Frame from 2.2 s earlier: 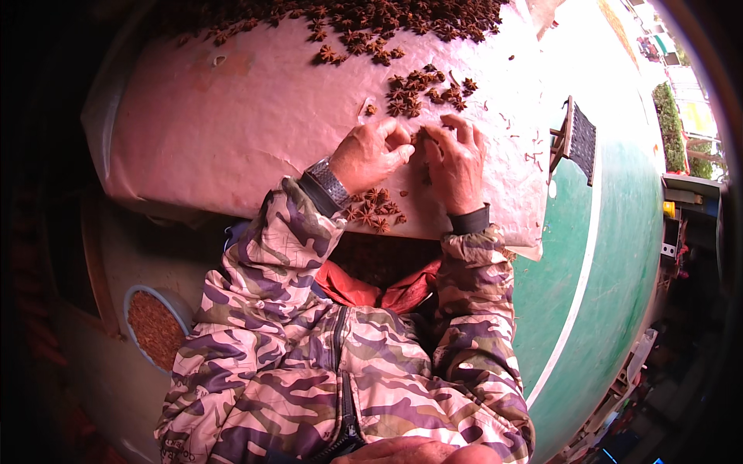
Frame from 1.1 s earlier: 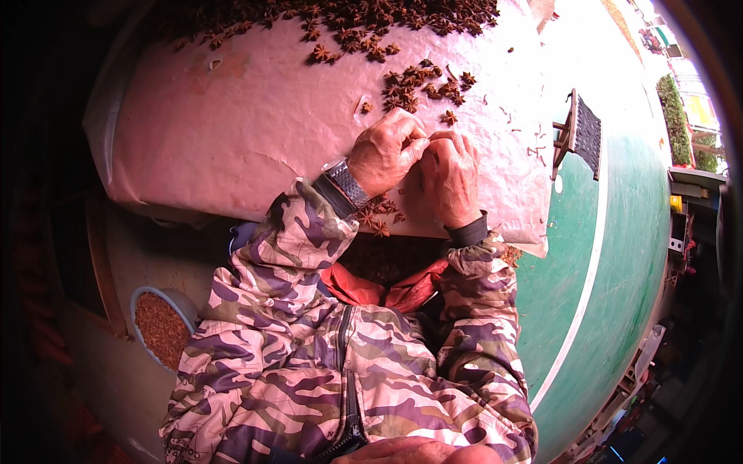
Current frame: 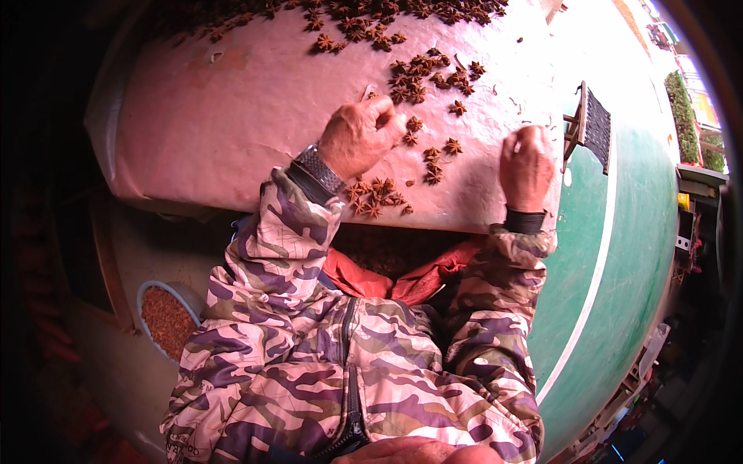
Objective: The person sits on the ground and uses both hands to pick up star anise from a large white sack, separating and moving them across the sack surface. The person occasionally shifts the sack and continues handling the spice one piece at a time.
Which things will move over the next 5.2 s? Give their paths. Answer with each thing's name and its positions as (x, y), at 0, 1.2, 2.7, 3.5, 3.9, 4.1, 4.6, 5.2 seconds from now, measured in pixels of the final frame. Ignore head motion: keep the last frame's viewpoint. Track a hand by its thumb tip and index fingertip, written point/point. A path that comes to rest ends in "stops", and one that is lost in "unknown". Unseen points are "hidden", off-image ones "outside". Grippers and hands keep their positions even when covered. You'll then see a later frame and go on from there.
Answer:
left hand: (404, 121)/(389, 125) (425, 158)/(428, 146) (394, 118)/(395, 107) (405, 114)/(398, 93) (411, 111)/(414, 97) (413, 110)/(415, 100) (418, 111)/(419, 108) (420, 141)/(423, 126)
right hand: (513, 135)/(519, 138) (437, 155)/(442, 154) (425, 111)/(431, 89) (431, 147)/(435, 131) (431, 134)/(438, 121) (432, 130)/(440, 111) (424, 142)/(429, 140) (436, 145)/(442, 127)

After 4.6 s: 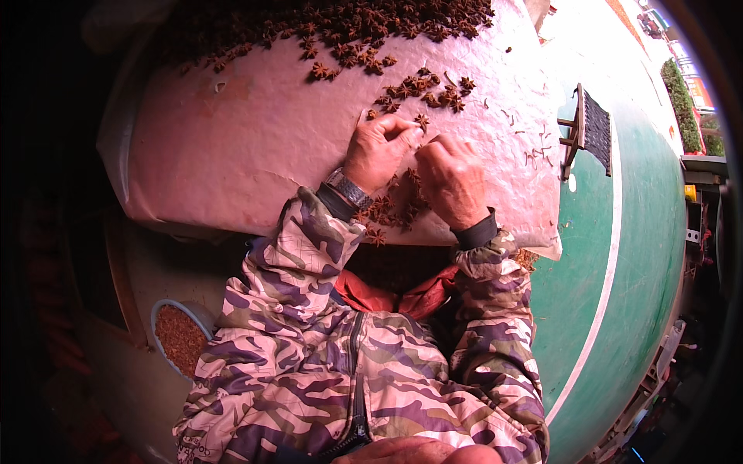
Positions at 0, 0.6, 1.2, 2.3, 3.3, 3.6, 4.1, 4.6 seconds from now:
left hand: (416, 132)/(417, 128) (420, 160)/(422, 146) (437, 186)/(433, 178) (427, 153)/(436, 133) (432, 157)/(434, 145) (431, 155)/(428, 146) (432, 177)/(429, 167) (419, 158)/(411, 150)
right hand: (423, 161)/(427, 158) (435, 163)/(440, 145) (455, 104)/(473, 81) (502, 131)/(509, 134) (442, 152)/(444, 149) (440, 151)/(442, 148) (517, 139)/(517, 144) (480, 126)/(489, 114)

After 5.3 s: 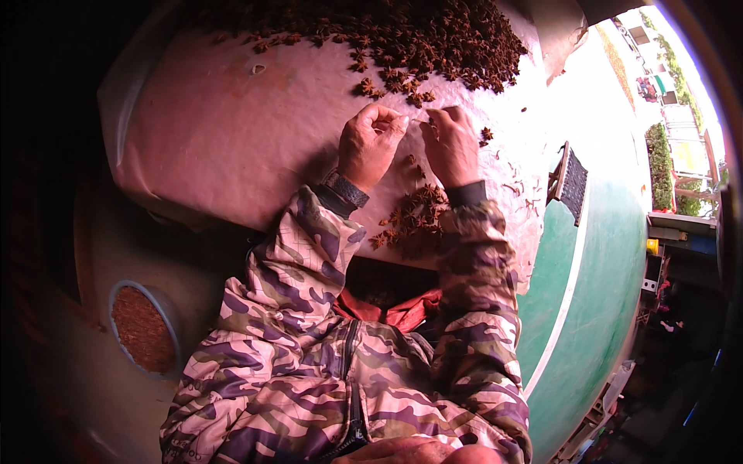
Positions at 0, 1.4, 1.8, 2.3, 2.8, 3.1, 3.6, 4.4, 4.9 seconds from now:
left hand: (405, 119)/(399, 120) (434, 150)/(433, 158) (439, 196)/(431, 186) (422, 159)/(408, 152) (422, 173)/(429, 165) (435, 204)/(441, 195) (398, 131)/(392, 119) (357, 112)/(361, 115) (377, 130)/(369, 131)
right hand: (427, 123)/(430, 115) (443, 159)/(442, 160) (518, 163)/(521, 167) (441, 117)/(450, 105) (426, 202)/(425, 189) (444, 100)/(443, 83) (410, 131)/(410, 124) (378, 145)/(396, 142) (493, 178)/(494, 175)

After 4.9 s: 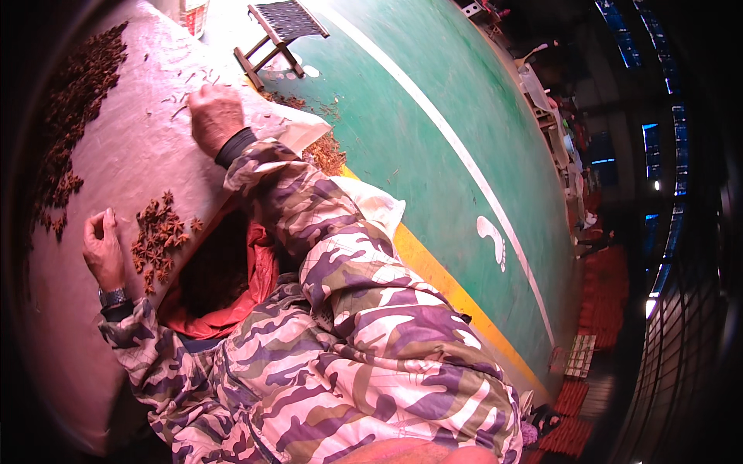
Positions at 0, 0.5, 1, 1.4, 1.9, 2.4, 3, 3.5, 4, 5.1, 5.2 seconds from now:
small heap of star anise: (159, 238) (154, 235) (175, 221) (191, 212) (200, 207) (207, 212) hidden hidden hidden hidden hidden
left hand: (106, 212)/(108, 216) (108, 231)/(103, 209) (130, 253)/(123, 223) (149, 263)/(138, 231) (153, 254)/(144, 217) (164, 264)/(155, 227) (188, 290)/(186, 258) (103, 256)/(94, 231) unknown
right hand: (196, 113)/(195, 109) (187, 124)/(195, 113) (174, 130)/(182, 120) (172, 133)/(179, 124) (173, 130)/(180, 121) (172, 129)/(178, 121) (170, 133)/(177, 124) (171, 136)/(177, 127) (171, 138)/(178, 129) (183, 128)/(188, 120) (185, 127)/(190, 118)

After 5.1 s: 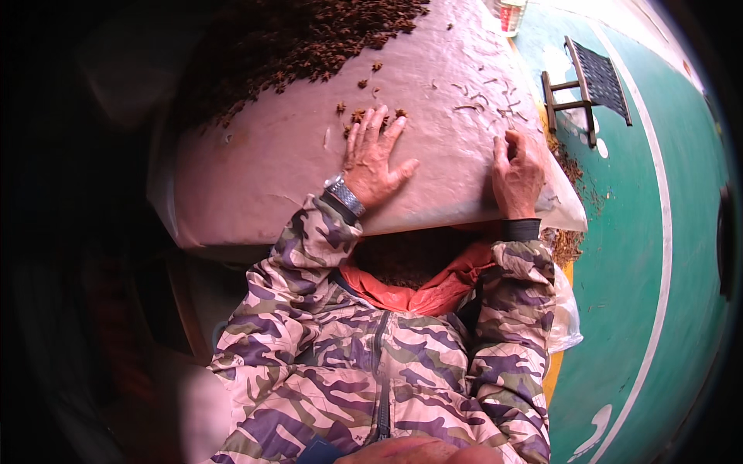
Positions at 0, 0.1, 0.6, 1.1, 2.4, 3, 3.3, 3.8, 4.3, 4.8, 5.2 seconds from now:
handful of star anise: (365, 119) (365, 120) (401, 121) stops
left hand: (413, 162)/(401, 119) (419, 174)/(408, 135) (375, 117)/(369, 131) (351, 105)/(364, 122) (345, 101)/(361, 110) (429, 124)/(428, 133) (432, 127)/(427, 130) (454, 142)/(450, 140) (457, 144)/(461, 144) (466, 171)/(465, 168) (474, 190)/(472, 187)
right hand: (499, 139)/(507, 135) (500, 140)/(509, 135) (502, 142)/(509, 138) (433, 85)/(436, 79) (571, 137)/(586, 137) (498, 156)/(507, 152) (491, 158)/(500, 155) (482, 160)/(487, 157) (471, 168)/(475, 161) (474, 155)/(474, 154) (568, 111)/(578, 107)

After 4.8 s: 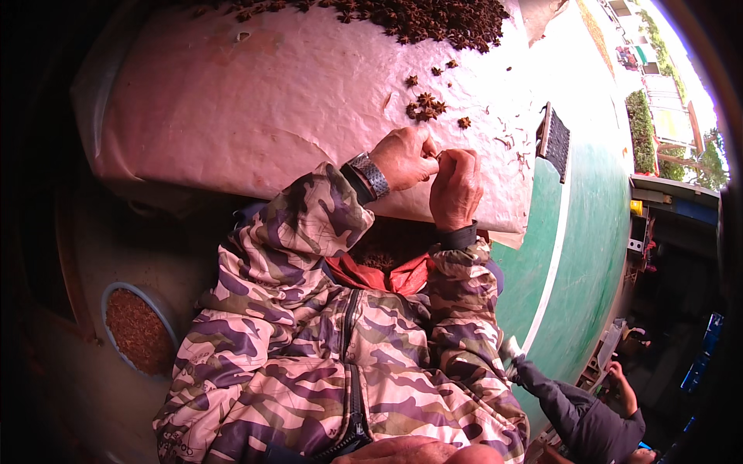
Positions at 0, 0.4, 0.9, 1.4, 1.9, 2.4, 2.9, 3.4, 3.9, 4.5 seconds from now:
left hand: (433, 164)/(430, 161) (435, 181)/(431, 178) (389, 90)/(384, 91) (421, 116)/(422, 119) (429, 143)/(416, 136) (401, 120)/(393, 111) (422, 128)/(413, 130) (424, 136)/(417, 146) (425, 137)/(414, 147) (429, 159)/(411, 159)
right hand: (449, 154)/(451, 154) (523, 146)/(530, 146) (415, 105)/(422, 100) (431, 118)/(433, 118) (443, 98)/(448, 97) (423, 93)/(425, 93) (427, 142)/(431, 143) (441, 149)/(442, 154) (442, 156)/(442, 159) (511, 144)/(516, 140)

